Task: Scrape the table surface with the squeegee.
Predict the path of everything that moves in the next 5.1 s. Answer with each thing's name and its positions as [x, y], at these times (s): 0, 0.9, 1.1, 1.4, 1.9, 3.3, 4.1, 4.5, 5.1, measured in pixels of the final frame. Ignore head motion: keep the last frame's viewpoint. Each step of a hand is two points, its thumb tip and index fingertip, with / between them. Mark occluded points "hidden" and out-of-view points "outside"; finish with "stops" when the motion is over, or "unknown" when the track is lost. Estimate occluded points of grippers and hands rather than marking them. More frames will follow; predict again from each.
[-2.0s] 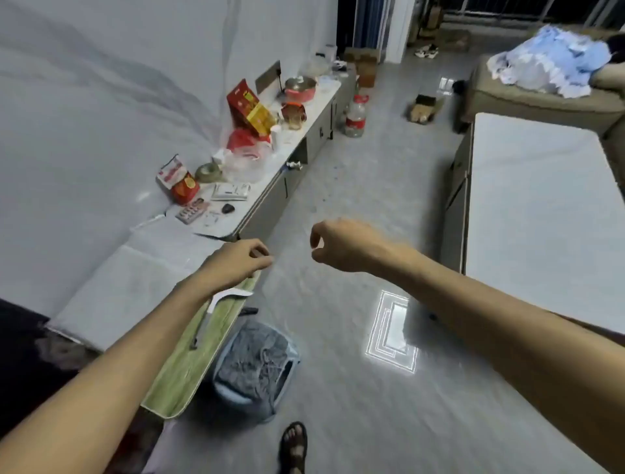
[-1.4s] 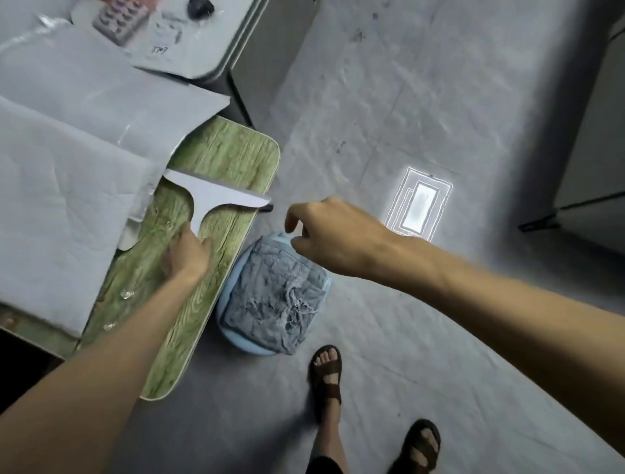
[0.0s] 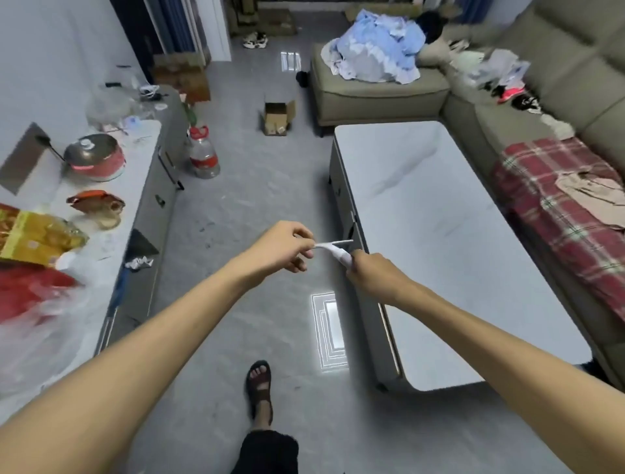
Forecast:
white squeegee with grey handle: [336, 252] [388, 83] [395, 75] [413, 70] [433, 110] [448, 124] [436, 117] [417, 134] [394, 117]
left hand: [310, 241]/[314, 242] [364, 74]/[362, 74] [371, 67]/[370, 68] [388, 62]/[386, 62] [399, 99]/[400, 101] [391, 126]/[395, 127] [390, 120]/[389, 119] [388, 119]/[387, 119] [377, 113]/[381, 112]
right hand: [353, 266]/[340, 263] [395, 95]/[396, 100] [398, 84]/[398, 91] [413, 76]/[411, 81] [431, 109]/[436, 111] [443, 124]/[443, 125] [430, 118]/[433, 121] [417, 130]/[421, 127] [399, 118]/[399, 116]

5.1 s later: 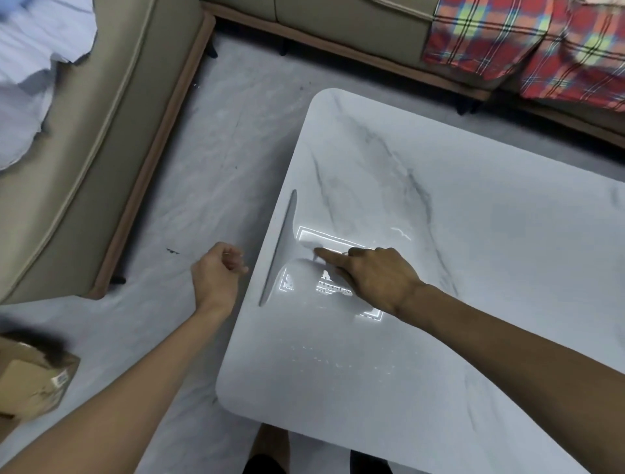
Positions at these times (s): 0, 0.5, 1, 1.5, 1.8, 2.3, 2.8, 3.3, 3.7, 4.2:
white squeegee with grey handle: [298, 249] [307, 280] [390, 282] [240, 366] [314, 360] [227, 433] [384, 407] [333, 428] [448, 409] [267, 436]
left hand: [238, 271]/[241, 259] [228, 275]/[234, 265] [261, 302]/[254, 274] [204, 348]/[198, 326] [236, 381]/[228, 348] [212, 401]/[202, 379] [259, 418]/[260, 393] [274, 416]/[277, 400] [291, 414]/[289, 398] [236, 410]/[227, 398]
right hand: [341, 265]/[321, 247] [353, 287]/[326, 268] [439, 296]/[413, 273] [282, 362]/[254, 350] [365, 361]/[336, 346] [269, 428]/[243, 416] [431, 420]/[401, 396] [384, 419]/[347, 415] [502, 418]/[470, 399] [315, 415]/[282, 411]

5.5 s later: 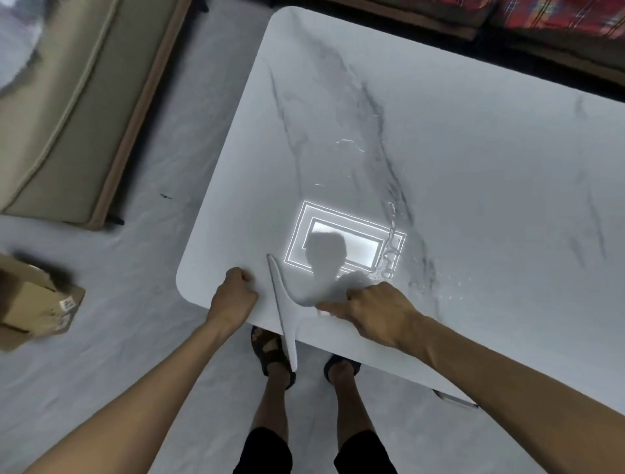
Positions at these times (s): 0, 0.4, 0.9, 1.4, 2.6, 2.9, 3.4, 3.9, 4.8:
white squeegee with grey handle: [300, 312] [412, 287] [256, 211] [410, 157] [452, 46] [365, 1] [379, 108] [466, 25] [511, 67]
left hand: [249, 289]/[249, 279] [279, 286]/[277, 276] [233, 213]/[234, 204] [297, 189]/[297, 181] [343, 164]/[345, 157] [295, 143]/[300, 137] [285, 158]/[286, 151] [350, 176]/[348, 165] [362, 181]/[359, 177]
right hand: [350, 307]/[312, 299] [468, 285]/[432, 271] [298, 200]/[273, 195] [457, 163]/[435, 153] [482, 60]/[474, 55] [375, 24]/[373, 24] [422, 124]/[402, 109] [480, 42]/[475, 47] [517, 93]/[515, 89]

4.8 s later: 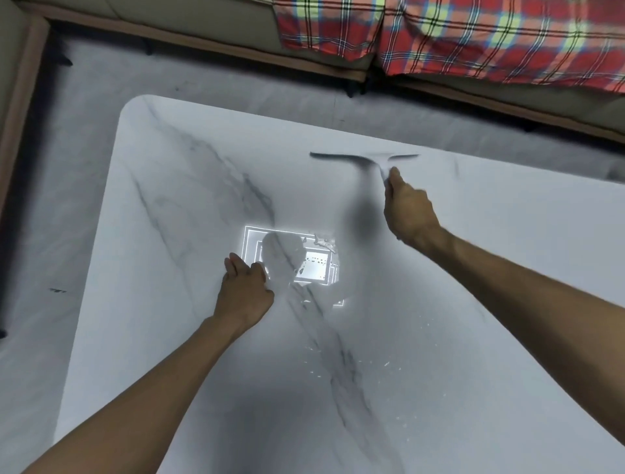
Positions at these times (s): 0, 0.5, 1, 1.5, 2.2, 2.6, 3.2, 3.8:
white squeegee with grey handle: [381, 161] [392, 184] [348, 256] [327, 312] [355, 333] [226, 375] [374, 325] outside
left hand: [260, 288]/[258, 278] [248, 289]/[244, 301] [251, 328]/[249, 339] [206, 341]/[208, 357] [229, 381]/[218, 386] [182, 357]/[178, 351] [251, 385]/[246, 386] [193, 473]/outside
right hand: [391, 190]/[390, 179] [399, 200]/[399, 196] [388, 282]/[371, 259] [364, 339]/[345, 312] [398, 353]/[385, 331] [271, 369]/[253, 351] [415, 344]/[402, 327] outside

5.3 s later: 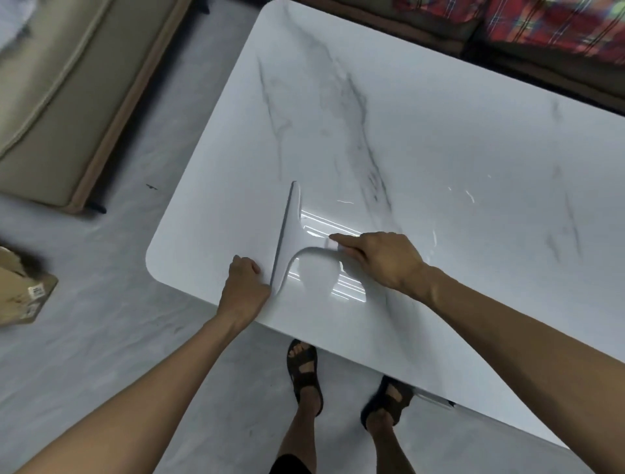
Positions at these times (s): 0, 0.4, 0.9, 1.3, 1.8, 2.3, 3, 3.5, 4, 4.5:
white squeegee with grey handle: [309, 240] [457, 263] [482, 300] [369, 356] [535, 348] [490, 389] [619, 378] [425, 345] [570, 264] [542, 118]
left hand: [262, 287]/[263, 275] [350, 313]/[352, 303] [351, 300]/[349, 308] [332, 323]/[332, 336] [405, 350]/[399, 352] [419, 328]/[412, 343] [452, 326]/[452, 342] [370, 305]/[374, 320] [437, 254]/[430, 259] [430, 218]/[429, 217]
right hand: [351, 244]/[336, 234] [512, 284]/[492, 270] [538, 323]/[510, 298] [409, 358]/[386, 341] [604, 363]/[569, 340] [537, 398]/[508, 379] outside [469, 327]/[434, 325] outside/[602, 262] [578, 134]/[558, 124]

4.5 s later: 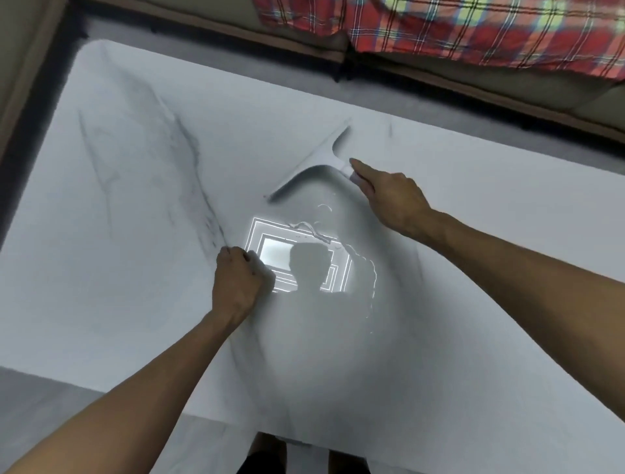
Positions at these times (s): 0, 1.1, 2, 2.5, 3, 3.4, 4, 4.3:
white squeegee with grey handle: [330, 159] [358, 121] [425, 116] [445, 191] [409, 149] [444, 251] [400, 292] [303, 371]
left hand: [250, 266]/[250, 265] [285, 266]/[284, 257] [321, 262]/[320, 245] [326, 260]/[318, 243] [305, 276]/[309, 265] [319, 303]/[317, 287] [299, 295]/[303, 296] [264, 315]/[267, 310]
right hand: [359, 175]/[352, 162] [376, 132]/[371, 120] [443, 131]/[437, 126] [467, 224]/[461, 207] [420, 174]/[417, 159] [486, 276]/[468, 253] [450, 302]/[426, 282] [343, 355]/[320, 344]

